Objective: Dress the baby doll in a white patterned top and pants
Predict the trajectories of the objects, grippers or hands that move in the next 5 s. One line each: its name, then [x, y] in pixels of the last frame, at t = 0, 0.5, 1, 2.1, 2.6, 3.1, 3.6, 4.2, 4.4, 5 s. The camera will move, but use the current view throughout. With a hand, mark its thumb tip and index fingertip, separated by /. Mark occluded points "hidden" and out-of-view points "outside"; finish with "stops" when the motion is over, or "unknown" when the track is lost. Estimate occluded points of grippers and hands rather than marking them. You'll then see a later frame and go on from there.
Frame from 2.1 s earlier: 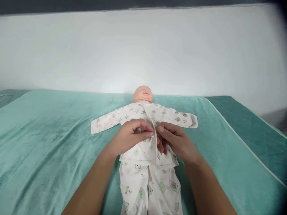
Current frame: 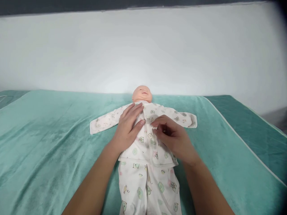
left hand: [143, 121]/[147, 109] [144, 119]/[146, 109] [145, 120]/[147, 110] [140, 122]/[149, 126] [138, 124]/[147, 128] [141, 124]/[149, 119] [144, 123]/[150, 122] [141, 122]/[147, 121] [142, 120]/[149, 116] [129, 116]/[133, 111]
right hand: [156, 128]/[153, 126] [151, 124]/[149, 111] [150, 115]/[145, 107] [150, 133]/[148, 111] [152, 125]/[148, 112] [149, 127]/[148, 111] [150, 126]/[148, 111] [151, 124]/[148, 112] [152, 120]/[148, 112] [164, 114]/[162, 107]

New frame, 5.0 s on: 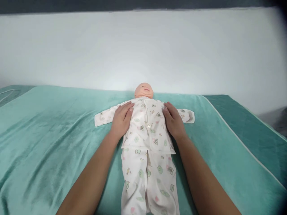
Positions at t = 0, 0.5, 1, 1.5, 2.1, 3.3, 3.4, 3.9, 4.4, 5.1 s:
white patterned baby pants: [149, 182] [149, 182] [149, 182] [149, 182] [147, 176] [145, 185] [144, 193] outside stops
left hand: [132, 109]/[135, 105] [100, 120]/[97, 113] [92, 119]/[92, 113] [93, 119]/[92, 114] stops
right hand: [164, 108]/[163, 103] [190, 121]/[189, 116] [200, 122]/[199, 117] outside outside outside outside outside [144, 149]/[138, 153] [129, 154]/[124, 155]

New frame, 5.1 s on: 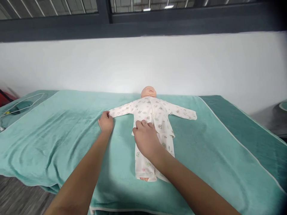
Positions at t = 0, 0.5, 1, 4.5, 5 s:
white patterned baby top: [151, 115] [151, 116] [152, 117] [152, 109] [152, 109]
white garment with teal prints: hidden hidden hidden [97, 150] [157, 146]
left hand: [109, 116]/[109, 112] [109, 116]/[110, 112] [108, 117]/[110, 110] [76, 145]/[67, 133] [160, 135]/[156, 122]
right hand: [142, 136]/[138, 137] [137, 141]/[135, 145] [169, 113]/[168, 115] [151, 157]/[153, 129] [162, 145]/[167, 120]

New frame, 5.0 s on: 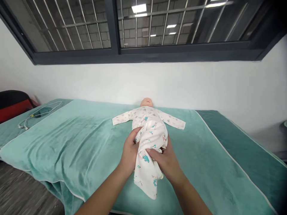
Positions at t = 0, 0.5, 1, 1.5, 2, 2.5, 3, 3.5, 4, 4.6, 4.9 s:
white garment with teal prints: [150, 153] [191, 152] [205, 159] stops
left hand: [146, 138]/[145, 128] [131, 126]/[132, 123] [145, 107]/[147, 106] [145, 108]/[149, 107] [144, 109]/[150, 108] [142, 109]/[147, 109] [143, 114]/[147, 113] [143, 113]/[148, 112] [145, 113]/[149, 113] stops
right hand: [146, 145]/[154, 128] [188, 143]/[195, 133] [150, 109]/[149, 105] [149, 112]/[147, 108] [150, 111]/[150, 107] [153, 111]/[150, 108] [154, 117]/[149, 115] [151, 116]/[147, 113] stops

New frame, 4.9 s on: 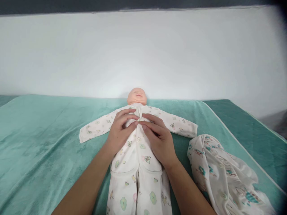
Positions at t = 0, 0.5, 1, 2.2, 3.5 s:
left hand: [137, 122]/[140, 120] [136, 121]/[139, 121] [135, 121]/[139, 121] [136, 140]/[136, 141] [137, 140]/[143, 136]
right hand: [145, 125]/[139, 122] [144, 126]/[137, 123] [145, 127]/[141, 124] [144, 143]/[141, 142] [144, 140]/[141, 142]

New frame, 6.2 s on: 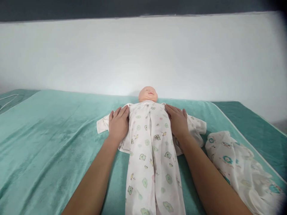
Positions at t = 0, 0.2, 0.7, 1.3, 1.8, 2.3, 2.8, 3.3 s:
white patterned baby top: [128, 137] [127, 132] [126, 132] [127, 133] [134, 131] [130, 133] [126, 133] [178, 126]
white patterned baby pants: [153, 164] [153, 164] [153, 164] [153, 164] [166, 171] [157, 163] stops
baby doll: [148, 94] [148, 94] [148, 94] [149, 95] [166, 91] [154, 95] [149, 95] [150, 95]
left hand: [126, 116]/[131, 107] [118, 115]/[123, 107] [124, 115]/[126, 107] [122, 118]/[123, 108] [120, 118]/[117, 111] [119, 117]/[122, 110] [114, 120]/[118, 109] [168, 112]/[167, 116]
right hand: [169, 112]/[163, 106] [175, 111]/[168, 108] [162, 106]/[159, 102] [125, 117]/[125, 113] [141, 106]/[140, 104] [126, 105]/[125, 104] [172, 117]/[169, 108] [181, 113]/[182, 109]

